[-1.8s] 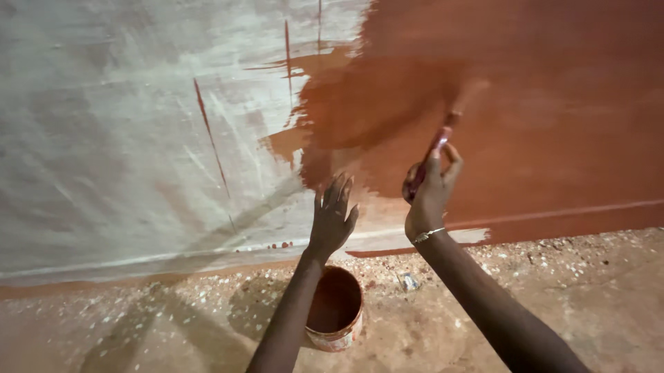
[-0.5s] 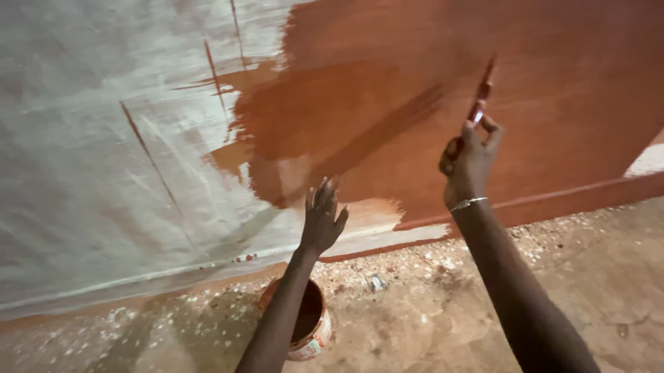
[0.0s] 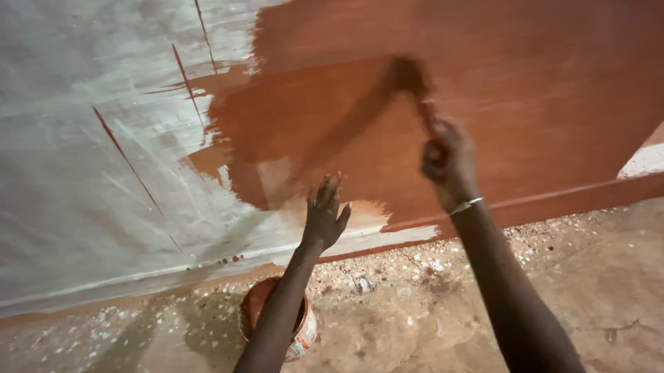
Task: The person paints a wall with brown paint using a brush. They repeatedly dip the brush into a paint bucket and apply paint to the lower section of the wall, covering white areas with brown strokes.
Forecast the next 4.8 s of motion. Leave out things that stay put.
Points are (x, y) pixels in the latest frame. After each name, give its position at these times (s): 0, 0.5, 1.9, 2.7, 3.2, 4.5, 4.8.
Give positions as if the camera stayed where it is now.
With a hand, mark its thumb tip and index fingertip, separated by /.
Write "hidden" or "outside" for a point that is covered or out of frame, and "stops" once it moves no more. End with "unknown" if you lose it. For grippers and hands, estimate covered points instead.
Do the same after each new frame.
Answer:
paintbrush with red handle: (426, 110) (357, 135) (411, 148) (419, 126) (273, 149) (249, 155) (339, 125)
left hand: (350, 205)/(342, 178) (365, 204)/(358, 174) (365, 210)/(361, 182) (324, 208)/(315, 179) (316, 214)/(306, 184) (311, 219)/(302, 192) (307, 215)/(296, 187)
right hand: (437, 126)/(435, 118) (389, 154)/(376, 147) (420, 172)/(418, 164) (409, 148)/(418, 139) (309, 173)/(300, 162) (283, 176)/(274, 169) (324, 157)/(337, 148)

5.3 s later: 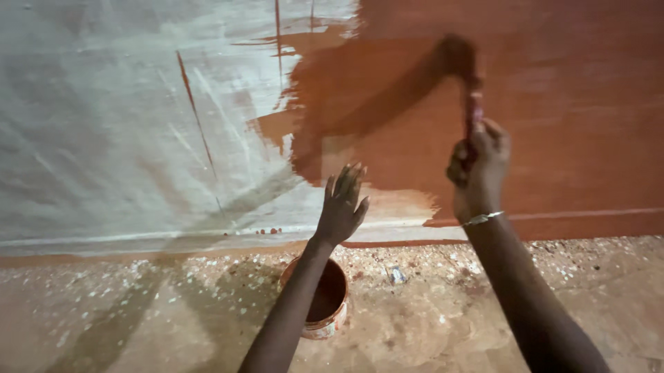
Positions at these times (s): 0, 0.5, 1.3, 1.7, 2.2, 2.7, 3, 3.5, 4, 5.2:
paintbrush with red handle: (474, 99) (354, 138) (421, 108) (498, 100) (566, 102) (416, 127) (581, 111) (430, 143) (367, 157) (384, 150)
left hand: (367, 199)/(362, 168) (381, 199)/(376, 167) (378, 198)/(374, 168) (383, 197)/(379, 167) (391, 196)/(386, 167) (393, 199)/(389, 168) (384, 195)/(378, 168) (391, 196)/(387, 166) (360, 200)/(353, 175) (333, 199)/(321, 175)
right hand: (477, 125)/(478, 120) (392, 164)/(385, 154) (445, 134)/(440, 137) (490, 123)/(496, 123) (558, 118)/(561, 119) (457, 152)/(442, 144) (572, 130)/(576, 133) (453, 170)/(449, 160) (381, 186)/(382, 175) (369, 182)/(383, 170)

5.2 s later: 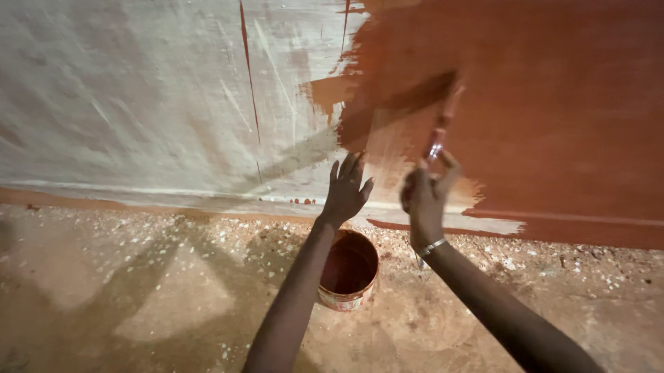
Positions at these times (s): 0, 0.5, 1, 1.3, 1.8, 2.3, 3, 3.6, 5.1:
paintbrush with red handle: (439, 134) (430, 129) (359, 138) (396, 139) (464, 133) (446, 109) (555, 105) (570, 100) (624, 115)
left hand: (372, 180)/(363, 154) (378, 187)/(372, 161) (379, 189)/(372, 160) (378, 189)/(372, 161) (378, 183)/(371, 155) (378, 187)/(372, 158) (399, 183)/(395, 151) (406, 183)/(403, 151) (428, 184)/(426, 154)
right hand: (419, 165)/(434, 154) (418, 156)/(428, 146) (372, 169)/(369, 152) (382, 168)/(393, 157) (437, 165)/(450, 154) (444, 139)/(447, 126) (511, 123)/(528, 116) (531, 118)/(545, 112) (618, 124)/(616, 132)

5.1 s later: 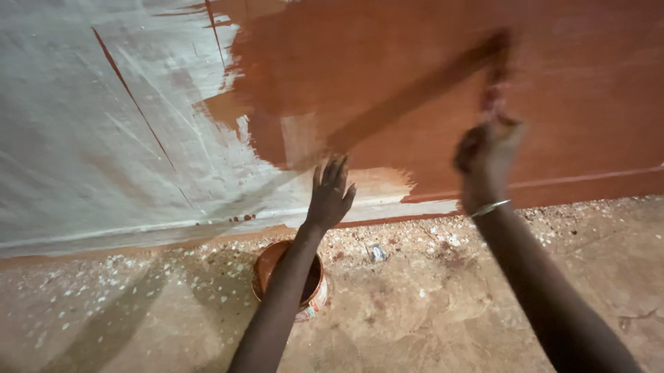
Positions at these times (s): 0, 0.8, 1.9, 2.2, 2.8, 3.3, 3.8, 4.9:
paintbrush with red handle: (495, 98) (334, 182) (308, 253) (299, 266) (306, 264) (302, 260) (326, 234) (341, 251)
left hand: (354, 185)/(346, 156) (276, 228)/(273, 222) (269, 230)/(266, 250) stops
right hand: (490, 108)/(494, 115) (358, 208)/(357, 191) (307, 251)/(314, 249) (297, 263)/(308, 259) (306, 267)/(309, 258) (300, 260)/(310, 256) (340, 230)/(343, 226) (364, 239)/(374, 242)

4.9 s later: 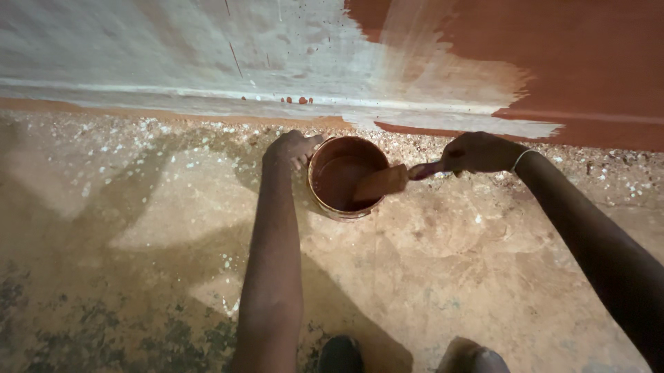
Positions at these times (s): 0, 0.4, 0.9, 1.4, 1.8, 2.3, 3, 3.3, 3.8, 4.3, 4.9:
paintbrush with red handle: (407, 175) (423, 159) (458, 141) (419, 167) (453, 158) (413, 163) (439, 144) (431, 143) (439, 165) (426, 71) (378, 39)
left hand: (324, 137)/(307, 157) (324, 137)/(309, 151) (323, 136)/(308, 154) (326, 134)/(310, 155) (323, 134)/(306, 156) (324, 133)/(309, 155) (325, 132)/(309, 155) (320, 131)/(307, 153) (318, 132)/(306, 152) (349, 88)/(340, 78) (375, 88)/(368, 75)
right hand: (440, 166)/(449, 171) (455, 159)/(450, 148) (489, 153)/(483, 135) (444, 158)/(460, 173) (481, 153)/(481, 152) (452, 162)/(429, 157) (470, 137)/(454, 138) (461, 158)/(450, 143) (461, 165)/(478, 182) (442, 108)/(425, 122) (391, 71)/(381, 93)

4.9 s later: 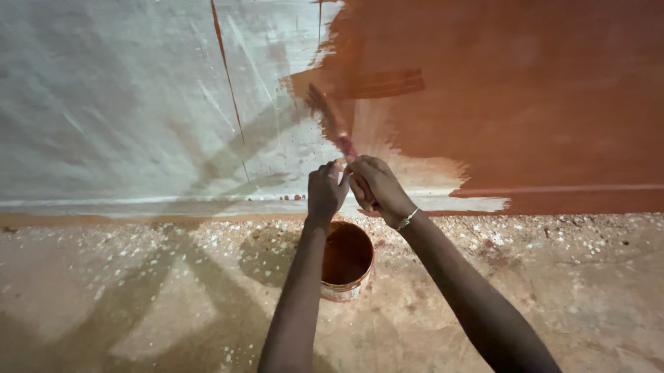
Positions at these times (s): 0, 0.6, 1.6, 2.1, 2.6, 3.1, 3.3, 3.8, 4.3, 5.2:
paintbrush with red handle: (343, 140) (349, 144) (426, 128) (426, 135) (345, 154) (322, 158) (381, 149) (335, 155) (391, 137) (428, 109)
left hand: (349, 169)/(343, 161) (359, 180)/(357, 158) (359, 178)/(352, 152) (358, 179)/(352, 154) (356, 180)/(350, 154) (354, 180)/(350, 156) (359, 183)/(353, 156) (359, 183)/(354, 159) (386, 178)/(387, 153) (378, 175)/(371, 147)
right hand: (355, 159)/(351, 174) (358, 162)/(360, 176) (405, 144)/(401, 155) (416, 158)/(410, 168) (358, 178)/(352, 187) (337, 181)/(336, 189) (381, 165)/(374, 173) (354, 179)/(351, 187) (398, 161)/(393, 171) (408, 131)/(404, 143)

